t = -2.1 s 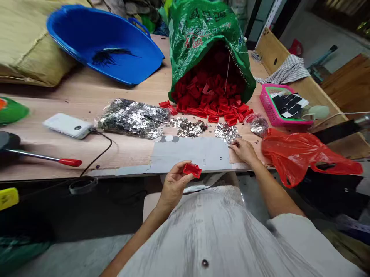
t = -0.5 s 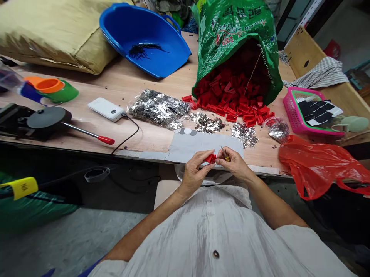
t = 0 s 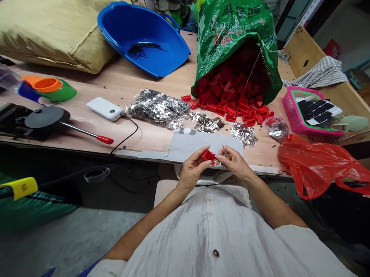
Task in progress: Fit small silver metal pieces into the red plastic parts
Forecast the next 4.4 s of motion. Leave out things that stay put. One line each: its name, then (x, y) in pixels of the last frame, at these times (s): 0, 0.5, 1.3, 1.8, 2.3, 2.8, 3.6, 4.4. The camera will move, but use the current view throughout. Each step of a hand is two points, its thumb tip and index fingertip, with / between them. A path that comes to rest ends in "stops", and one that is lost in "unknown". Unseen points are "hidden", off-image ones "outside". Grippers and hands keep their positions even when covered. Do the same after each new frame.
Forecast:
red plastic part: (209, 157) (208, 156) (209, 158) (208, 158) (200, 153) (200, 153) (197, 157) (201, 172)
small yellow-handled screwdriver: (227, 154) (223, 161) (224, 161) (224, 156) (212, 157) (211, 157) (213, 159) hidden
left hand: (211, 162)/(209, 147) (211, 161)/(208, 147) (210, 162)/(209, 148) (212, 165)/(208, 153) (204, 159)/(206, 149) (204, 158)/(206, 151) (197, 152)/(195, 156) (201, 165)/(196, 171)
right hand: (217, 156)/(219, 157) (216, 164)/(213, 161) (216, 168)/(215, 160) (215, 162)/(214, 153) (212, 158)/(208, 157) (211, 159)/(207, 157) (213, 160)/(206, 150) (215, 148)/(210, 145)

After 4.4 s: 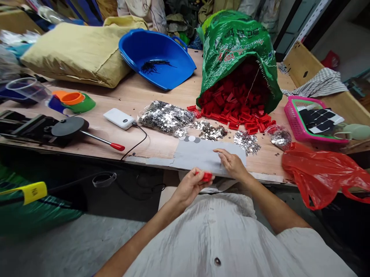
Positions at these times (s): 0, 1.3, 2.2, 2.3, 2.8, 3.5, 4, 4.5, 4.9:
red plastic part: hidden (200, 168) (200, 167) (200, 168) (203, 172) (204, 175) (205, 176) (209, 175) (206, 167)
small yellow-handled screwdriver: hidden hidden (226, 145) (225, 147) (215, 164) (214, 168) (218, 163) (221, 162) (226, 155)
left hand: (205, 172)/(201, 177) (202, 170)/(202, 163) (195, 163)/(202, 160) (196, 164)/(203, 161) (200, 164)/(203, 168) (202, 167)/(203, 170) (204, 168)/(206, 168) (207, 166)/(213, 168) (211, 172)/(207, 164)
right hand: (219, 155)/(214, 152) (216, 142)/(215, 141) (223, 145)/(222, 145) (219, 149)/(218, 149) (211, 165)/(208, 166) (212, 171)/(207, 172) (211, 170)/(214, 168) (214, 172)/(218, 167) (221, 158)/(221, 156)

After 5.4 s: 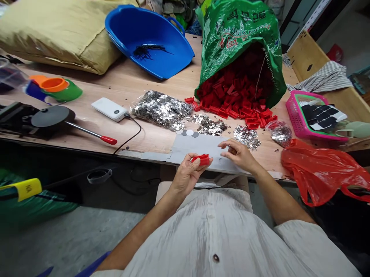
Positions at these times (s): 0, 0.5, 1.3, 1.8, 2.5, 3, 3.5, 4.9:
red plastic part: (201, 160) (200, 160) (199, 163) (203, 167) (203, 168) (203, 169) (206, 164) (209, 159)
small yellow-handled screwdriver: (227, 148) (219, 159) (217, 158) (214, 159) (216, 157) (219, 161) hidden (227, 154)
left hand: (200, 160)/(197, 157) (203, 163)/(199, 154) (207, 168)/(205, 158) (210, 171)/(210, 162) (211, 171)/(208, 163) (209, 177)/(205, 167) (207, 169)/(204, 153) (215, 167)/(212, 151)
right hand: (220, 153)/(218, 147) (212, 163)/(207, 154) (212, 163)/(212, 165) (210, 166)/(213, 165) (210, 166)/(212, 162) (212, 173)/(212, 164) (249, 140)/(247, 140) (218, 161)/(218, 157)

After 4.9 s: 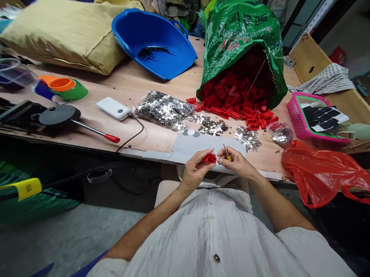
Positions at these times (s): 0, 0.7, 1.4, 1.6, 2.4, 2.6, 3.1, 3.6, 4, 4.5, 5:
red plastic part: (210, 158) (208, 159) (201, 156) (201, 155) (200, 155) (197, 154) (204, 163) (199, 179) hidden hidden hidden
red plastic part: hidden hidden hidden hidden hidden hidden hidden hidden (257, 124) (206, 165) (201, 164)
small yellow-handled screwdriver: (227, 154) (226, 154) (214, 160) (213, 159) (209, 159) (213, 158) hidden hidden hidden (221, 151) hidden
left hand: (215, 166)/(213, 151) (212, 165)/(208, 151) (205, 162)/(208, 152) (205, 162)/(207, 154) (206, 162)/(206, 155) (202, 156)/(198, 151) (202, 156)/(201, 159) (207, 178)/(202, 179) (207, 184)/(207, 177) (212, 168)/(208, 157) (203, 166)/(201, 154)
right hand: (218, 160)/(219, 157) (220, 158)/(218, 158) (213, 162)/(207, 160) (212, 162)/(206, 160) (210, 162)/(205, 160) (213, 161)/(208, 154) (211, 165)/(204, 158) (246, 131)/(246, 127) (255, 123)/(254, 122) (214, 156)/(213, 154) (218, 134)/(217, 136)

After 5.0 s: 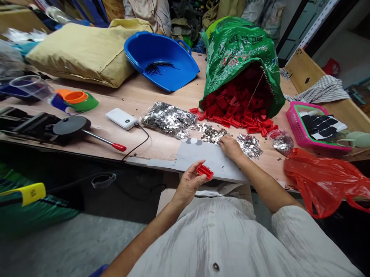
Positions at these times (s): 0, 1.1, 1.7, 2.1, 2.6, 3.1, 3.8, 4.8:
red plastic part: (205, 172) (208, 174) (209, 173) (209, 174) (210, 176) (212, 175) (217, 179) (210, 172)
small yellow-handled screwdriver: hidden (219, 162) (221, 165) (220, 169) (223, 165) (225, 167) (231, 171) hidden
left hand: (207, 174)/(204, 161) (204, 169)/(208, 169) (205, 168)/(209, 168) (208, 168)/(210, 170) (209, 169)/(210, 168) (211, 167)/(217, 169) (218, 186)/(219, 177) (210, 172)/(209, 159)
right hand: (220, 142)/(219, 143) (212, 166)/(211, 164) (217, 167)/(213, 168) (218, 170)/(211, 171) (216, 168)/(218, 168) (216, 171)/(222, 169) (223, 179)/(221, 171) (256, 145)/(256, 145)

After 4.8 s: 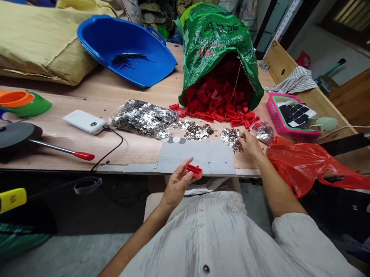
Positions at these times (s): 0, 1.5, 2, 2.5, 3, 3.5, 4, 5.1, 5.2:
red plastic part: (194, 172) (190, 165) (191, 165) (190, 165) (186, 168) (191, 173) (192, 182) hidden hidden
small yellow-handled screwdriver: hidden (205, 165) (204, 167) (201, 168) (204, 167) hidden hidden (207, 167) (208, 157)
left hand: (193, 172)/(192, 158) (196, 170)/(193, 161) (196, 170)/(197, 161) (195, 169)/(196, 163) (195, 173)/(192, 164) (187, 166)/(190, 169) (192, 175)/(190, 180) (196, 168)/(196, 162) (196, 170)/(195, 163)
right hand: (239, 138)/(239, 138) (205, 168)/(199, 163) (203, 169)/(198, 168) (201, 169)/(197, 170) (204, 169)/(198, 164) (199, 175)/(191, 169) (207, 158)/(201, 158) (200, 170)/(198, 171) (201, 160)/(198, 160)

